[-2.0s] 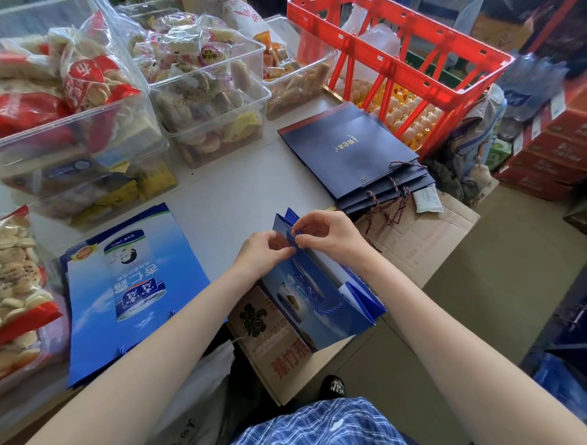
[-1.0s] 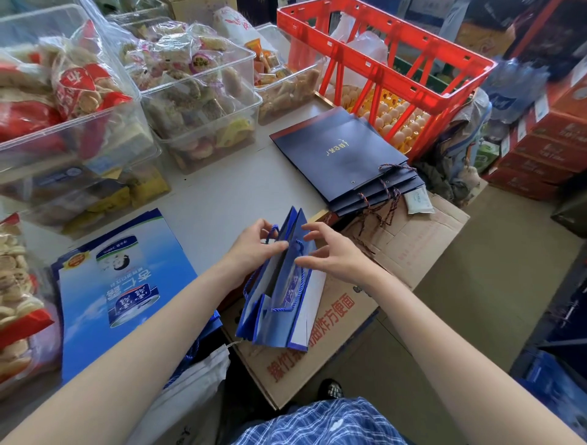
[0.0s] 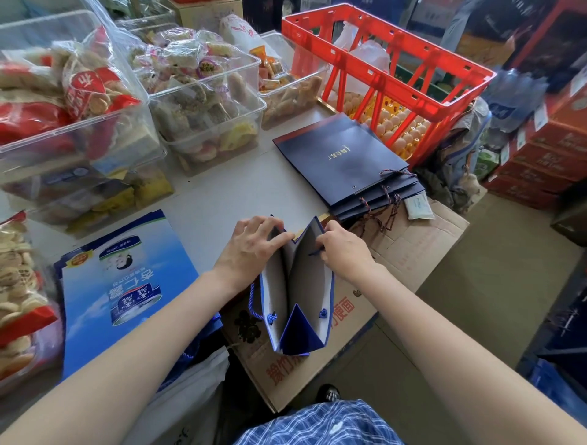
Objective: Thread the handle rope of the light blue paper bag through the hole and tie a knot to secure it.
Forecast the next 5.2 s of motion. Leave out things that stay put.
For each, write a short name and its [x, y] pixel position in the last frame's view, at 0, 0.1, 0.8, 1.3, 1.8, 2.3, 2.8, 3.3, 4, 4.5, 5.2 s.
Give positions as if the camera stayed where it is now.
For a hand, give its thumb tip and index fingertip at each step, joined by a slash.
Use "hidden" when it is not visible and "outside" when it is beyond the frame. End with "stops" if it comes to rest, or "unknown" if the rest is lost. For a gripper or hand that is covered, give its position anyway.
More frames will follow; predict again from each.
light blue paper bag: [298, 289] [297, 289] [303, 298] [321, 316] [325, 313] [316, 289] [304, 278] [304, 276] [315, 280] [305, 275] [307, 278]
left hand: [258, 254]/[291, 230] [259, 253]/[293, 231] [313, 234]/[315, 250] [313, 255]/[311, 258] [313, 238]/[312, 243] [309, 231]/[307, 237] [315, 229]/[311, 227] [312, 219]/[311, 219] [316, 228]/[319, 228] [311, 225]/[315, 220] [312, 228]/[321, 226]
right hand: [322, 245]/[317, 244] [314, 246]/[310, 246] [315, 237]/[318, 237] [310, 255]/[315, 255] [305, 244]/[309, 240] [313, 238]/[315, 241] [319, 229]/[317, 225] [321, 222]/[316, 222] [319, 226]/[314, 224] [323, 230]/[315, 223] [317, 233]/[315, 238]

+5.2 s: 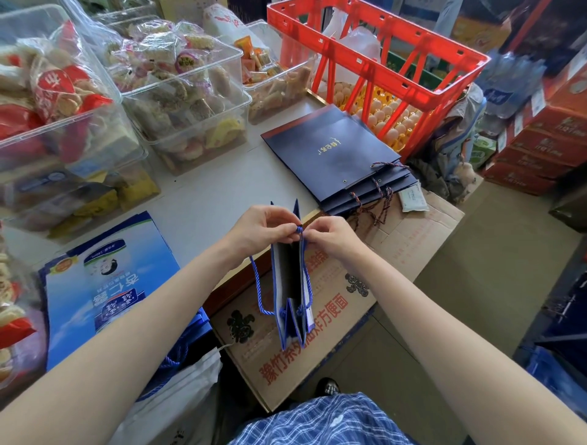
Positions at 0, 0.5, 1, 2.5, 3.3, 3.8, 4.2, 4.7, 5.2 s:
light blue paper bag: [292, 280] [300, 264] [311, 255] [316, 257] [322, 261] [334, 265] [336, 258] [326, 292] [363, 219]
left hand: [295, 228]/[304, 226] [289, 238]/[293, 237] [287, 245]/[287, 239] [302, 261]/[326, 229] [311, 218]/[320, 208] [318, 206]/[323, 208] [338, 219]/[325, 231] [308, 248]/[309, 254] [314, 268]/[310, 274]
right hand: [302, 232]/[300, 237] [327, 219]/[323, 226] [325, 222]/[322, 228] [325, 274]/[319, 216] [331, 206]/[335, 182] [347, 217]/[336, 192] [332, 203]/[322, 177] [336, 271]/[352, 257] [399, 174]/[404, 187]

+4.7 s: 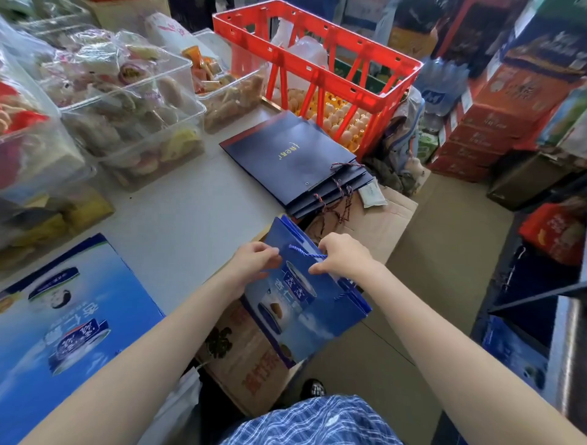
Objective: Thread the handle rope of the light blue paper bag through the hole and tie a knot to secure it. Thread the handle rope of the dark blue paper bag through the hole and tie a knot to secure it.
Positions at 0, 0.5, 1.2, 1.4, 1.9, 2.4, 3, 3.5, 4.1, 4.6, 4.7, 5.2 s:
light blue paper bag: [301, 294] [319, 214] [199, 231] [129, 277] [62, 317] [65, 326] [57, 316] [74, 328] [71, 326] [62, 319] stops
stack of light blue paper bags: [66, 326] [66, 326] [66, 326] [66, 326] [66, 326] [66, 326] [130, 366] [133, 381] [122, 387] [117, 380] stops
left hand: [278, 252]/[280, 258] [286, 271]/[283, 277] [150, 294]/[108, 271] [57, 344]/[40, 333] [36, 394]/outside [48, 444]/[41, 411] [23, 435]/outside [52, 409]/[22, 407] [52, 403]/[25, 401] [81, 374]/[70, 362] [128, 336]/[121, 323] [270, 238]/[264, 233]
right hand: [308, 271]/[322, 256] [355, 174]/[361, 185] [278, 251]/[277, 233] [203, 276]/[201, 248] [101, 348]/[132, 307] [101, 340]/[142, 309] [79, 341]/[122, 293] [116, 361]/[142, 317] [123, 363]/[137, 314] [172, 301]/[181, 269] [206, 277]/[212, 252] [316, 191]/[310, 178]

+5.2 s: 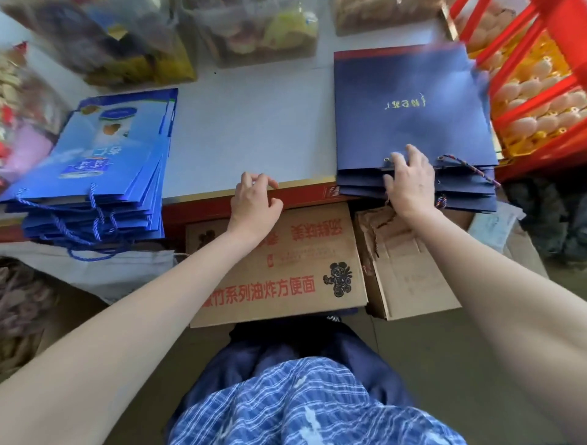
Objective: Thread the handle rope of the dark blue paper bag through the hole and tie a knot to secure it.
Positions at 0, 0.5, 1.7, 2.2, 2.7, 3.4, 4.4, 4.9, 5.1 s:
dark blue paper bag: [408, 108] [385, 124] [328, 161] [276, 134] [273, 151] [253, 226] [271, 230] stops
left hand: [273, 195]/[274, 185] [294, 183]/[294, 175] [272, 189]/[270, 187] [206, 113]/[207, 110] [170, 55]/[165, 60] [256, 175]/[257, 185] [265, 181]/[273, 186] [260, 182]/[270, 186] [261, 187]/[272, 191]
right hand: [389, 176]/[396, 155] [381, 167]/[382, 174] [297, 206]/[296, 223] [345, 149]/[348, 165] outside [497, 98]/[487, 89] [277, 199]/[285, 200] [274, 201]/[284, 195] [279, 199]/[287, 176]

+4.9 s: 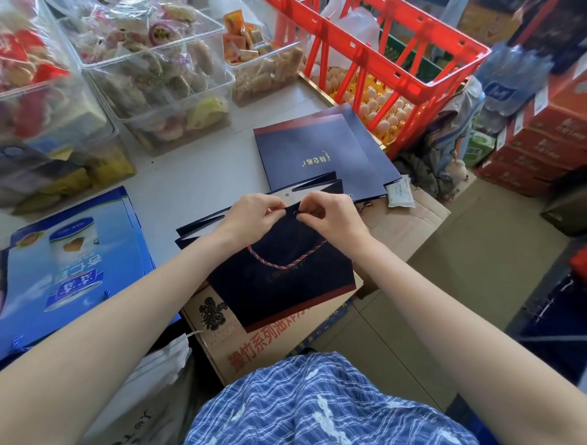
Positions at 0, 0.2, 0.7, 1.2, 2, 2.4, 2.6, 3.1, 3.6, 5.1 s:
dark blue paper bag: [280, 257] [279, 260] [274, 269] [280, 268] [300, 264] [300, 268] [321, 279] [360, 248] [300, 262] [299, 277]
left hand: [282, 208]/[286, 210] [286, 210]/[289, 212] [292, 234]/[303, 239] [274, 206]/[283, 205] [276, 240]/[265, 247] [300, 232]/[291, 244] [322, 234]/[319, 245] [322, 209]/[320, 216] [281, 237]/[275, 239] [270, 258]/[270, 259]
right hand: [298, 216]/[301, 210] [300, 213]/[298, 196] [303, 232]/[299, 228] [311, 231]/[308, 229] [333, 220]/[330, 217] [296, 254]/[305, 236] [308, 251]/[312, 243] [385, 218]/[368, 222] [367, 214]/[341, 214] [300, 209]/[300, 214]

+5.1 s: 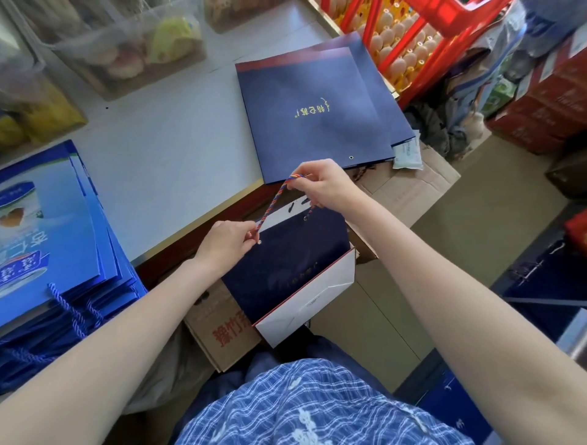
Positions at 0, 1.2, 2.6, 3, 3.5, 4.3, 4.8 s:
dark blue paper bag: [289, 261] [276, 276] [271, 285] [269, 280] [268, 284] [270, 242] [273, 251]
left hand: [256, 237]/[256, 237] [258, 228]/[258, 229] [258, 227]/[259, 224] [257, 224]/[260, 222] [253, 231]/[260, 235] [259, 214]/[262, 215] [250, 193]/[255, 199]
right hand: [292, 181]/[291, 187] [283, 234]/[285, 233] [277, 231]/[277, 229] [275, 236]/[274, 232] [261, 244]/[270, 226] [261, 227]/[272, 224] [260, 224]/[269, 223]

